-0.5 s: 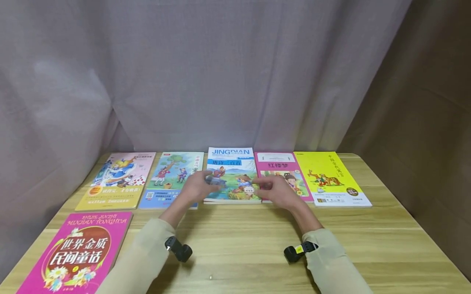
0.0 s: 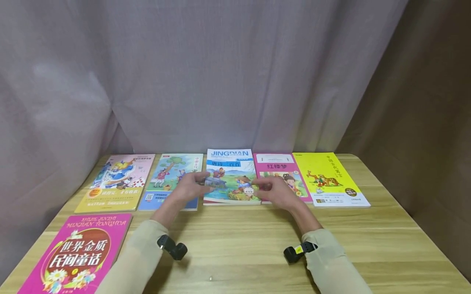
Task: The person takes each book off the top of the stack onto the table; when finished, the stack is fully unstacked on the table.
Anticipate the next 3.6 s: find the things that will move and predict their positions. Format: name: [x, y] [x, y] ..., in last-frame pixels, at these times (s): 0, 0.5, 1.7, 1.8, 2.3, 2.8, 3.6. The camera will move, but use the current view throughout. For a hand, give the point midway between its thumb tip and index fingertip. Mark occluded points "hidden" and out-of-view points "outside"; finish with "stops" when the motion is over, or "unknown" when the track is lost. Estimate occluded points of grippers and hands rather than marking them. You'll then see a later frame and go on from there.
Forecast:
blue and white JINGDIAN book: [231, 175] [231, 175] [190, 169] [186, 173] [174, 201] [164, 244] hidden
left hand: [220, 180] [221, 179] [174, 175] [170, 179] [153, 208] [139, 249] unknown

